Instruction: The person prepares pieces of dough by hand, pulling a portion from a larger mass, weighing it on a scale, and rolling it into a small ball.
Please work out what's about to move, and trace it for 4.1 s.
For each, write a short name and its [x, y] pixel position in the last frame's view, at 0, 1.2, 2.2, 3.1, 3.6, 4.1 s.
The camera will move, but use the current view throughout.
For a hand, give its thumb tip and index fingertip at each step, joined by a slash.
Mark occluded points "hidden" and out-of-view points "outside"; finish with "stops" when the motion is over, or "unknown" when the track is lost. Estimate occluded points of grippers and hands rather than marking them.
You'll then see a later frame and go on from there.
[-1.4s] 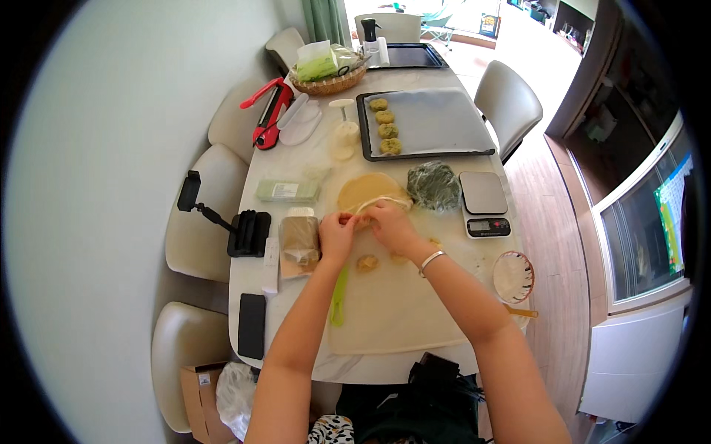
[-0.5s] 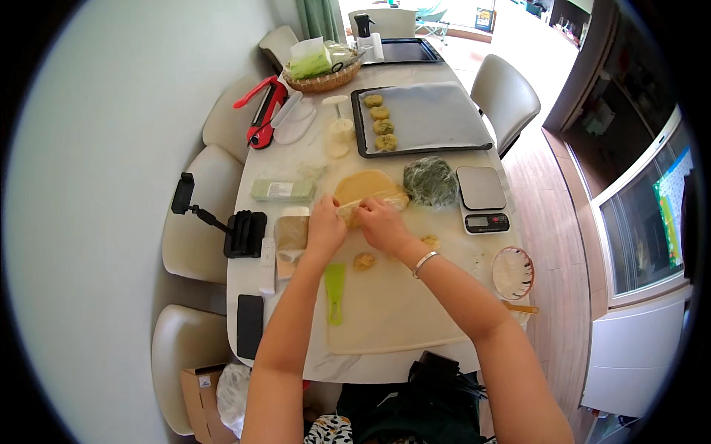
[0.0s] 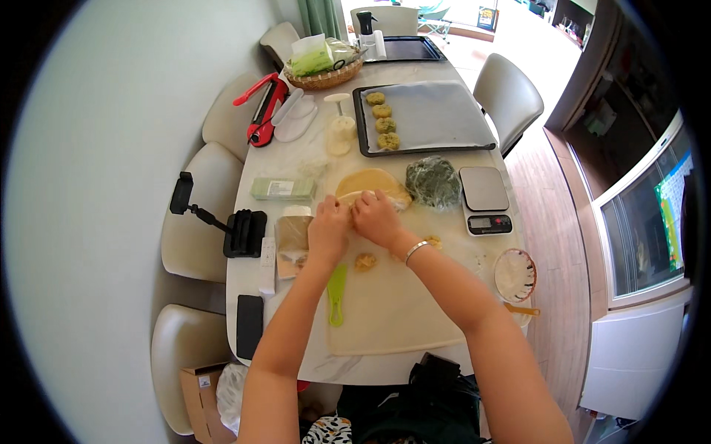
left hand: [339, 223]/[344, 208] [354, 221]/[353, 215] [346, 224]/[349, 211] [479, 190]/[483, 178] [465, 195]/[464, 177] [355, 229]/[354, 213]
right hand: [358, 218]/[362, 211] [361, 221]/[364, 211] [368, 219]/[366, 215] [481, 185]/[482, 178] [469, 199]/[470, 190] [366, 237]/[358, 224]

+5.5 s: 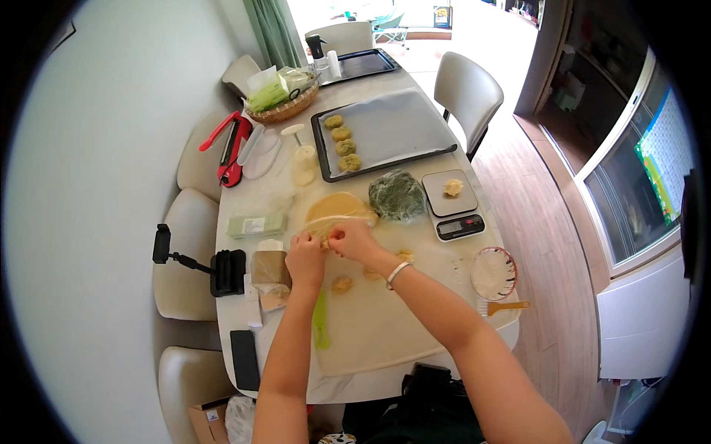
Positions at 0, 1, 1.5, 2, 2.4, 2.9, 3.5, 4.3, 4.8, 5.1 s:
left hand: [320, 246]/[317, 245] [450, 193]/[446, 188] [390, 274]/[391, 257] [388, 282]/[390, 266] [386, 282]/[391, 269] [313, 261]/[312, 246] [322, 254]/[322, 250] [452, 182]/[449, 172] [451, 190]/[450, 188] [434, 207]/[434, 183]
right hand: [329, 238]/[332, 237] [449, 185]/[454, 185] [392, 284]/[395, 275] [394, 290]/[395, 286] [393, 290]/[394, 284] [334, 252]/[336, 248] [327, 249]/[328, 248] [452, 173]/[450, 173] [451, 184]/[454, 188] [444, 202]/[448, 194]

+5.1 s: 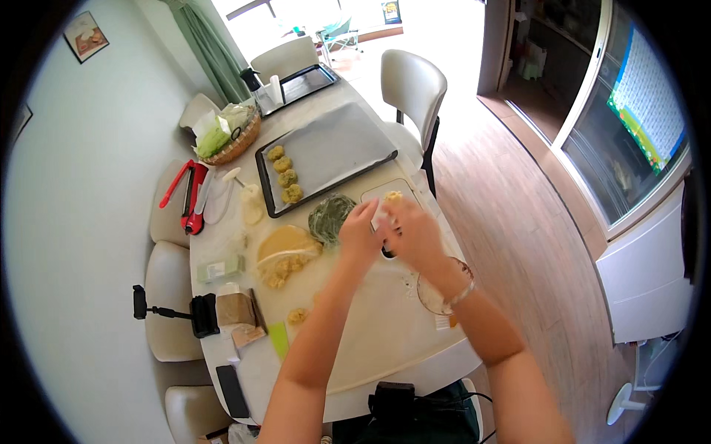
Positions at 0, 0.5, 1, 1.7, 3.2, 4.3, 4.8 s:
left hand: [381, 223]/[376, 199] [354, 311]/[349, 295] [356, 311]/[352, 296] [357, 311]/[352, 296] [296, 274]/[293, 270] [346, 225]/[341, 221] [288, 263]/[286, 262]
right hand: [382, 220]/[387, 209] [348, 307]/[359, 305] [351, 307]/[360, 304] [351, 308]/[358, 305] [297, 267]/[299, 264] [385, 183]/[390, 184] [290, 261]/[293, 259]

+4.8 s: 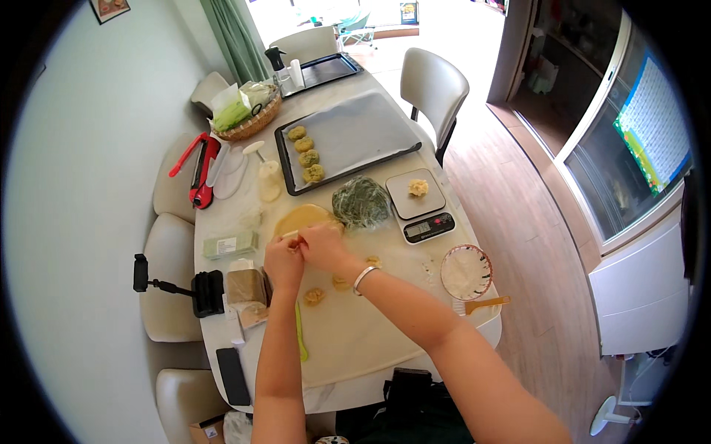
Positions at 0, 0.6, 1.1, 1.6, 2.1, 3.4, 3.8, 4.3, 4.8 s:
small yellow dough piece: [418, 188] [418, 188] [418, 188] [418, 188] [418, 188] [415, 194] [393, 244] [392, 260] [396, 260]
left hand: [300, 245]/[298, 244] [302, 247]/[295, 245] [285, 242]/[280, 239] [311, 271]/[307, 270] [298, 277]/[294, 274] [340, 265]/[335, 260] [315, 305]/[309, 296] [312, 323]/[298, 308] [334, 326]/[320, 312]
right hand: [302, 243]/[306, 241] [312, 237]/[312, 236] [320, 232]/[322, 228] [339, 246]/[338, 245] [336, 258]/[344, 251] [415, 196]/[409, 189] [395, 250]/[394, 238] [390, 268]/[394, 257] [395, 302]/[388, 317]

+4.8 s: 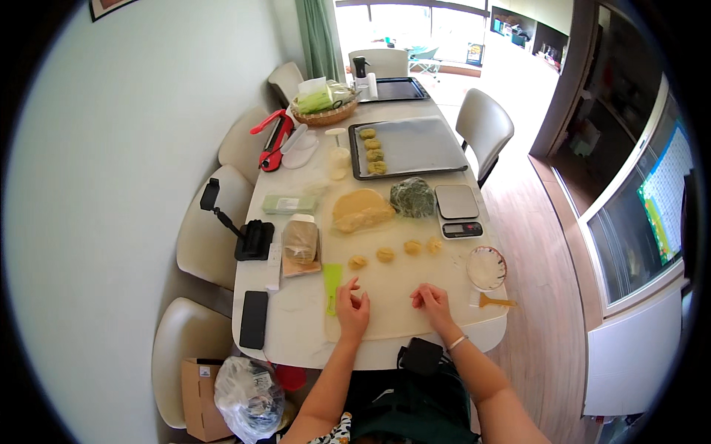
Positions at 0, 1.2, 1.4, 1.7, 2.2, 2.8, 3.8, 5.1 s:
left hand: [365, 295]/[357, 278] [365, 288]/[361, 271] [363, 267]/[356, 249] [367, 263]/[361, 247] [359, 255]/[369, 247] [366, 271]/[397, 257] unknown
right hand: [422, 285]/[413, 298] [414, 287]/[408, 298] [408, 283]/[401, 291] [379, 268]/[378, 269] [364, 247]/[367, 236] [352, 306]/[342, 278] [356, 291]/[351, 261] [371, 308]/[363, 280]

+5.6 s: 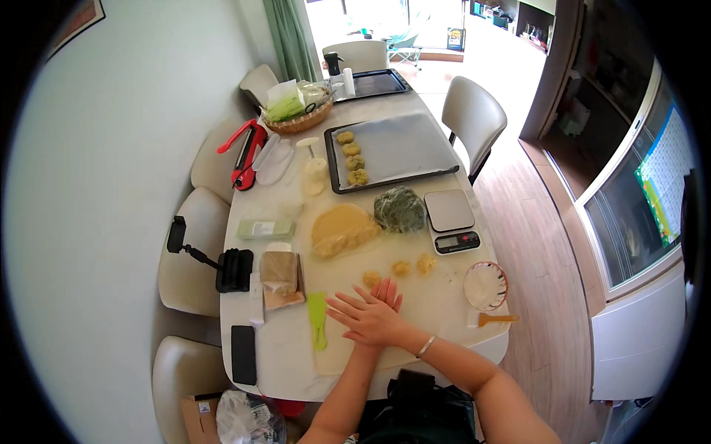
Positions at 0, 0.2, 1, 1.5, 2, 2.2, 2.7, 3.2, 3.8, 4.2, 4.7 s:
small yellow dough ball: hidden hidden hidden [372, 324] [374, 321] [373, 319] [373, 316] [374, 316] [376, 318] [374, 332] [375, 372]
left hand: [344, 309]/[363, 282] [362, 301]/[390, 282] [353, 298]/[379, 280] [351, 302]/[375, 283] [357, 298]/[378, 283] [357, 297]/[378, 283] [357, 295]/[380, 279] [358, 294]/[381, 279] [363, 295]/[384, 281] [363, 308]/[388, 298] [385, 351]/[398, 359]
right hand: [344, 337]/[328, 309] [349, 349]/[332, 321] [339, 345]/[325, 314] [345, 361]/[333, 336] [330, 375]/[315, 358] [339, 378]/[326, 363] [375, 372]/[376, 355] [392, 375]/[391, 358] [441, 410]/[448, 396] [426, 413]/[438, 390] [449, 424]/[461, 393]

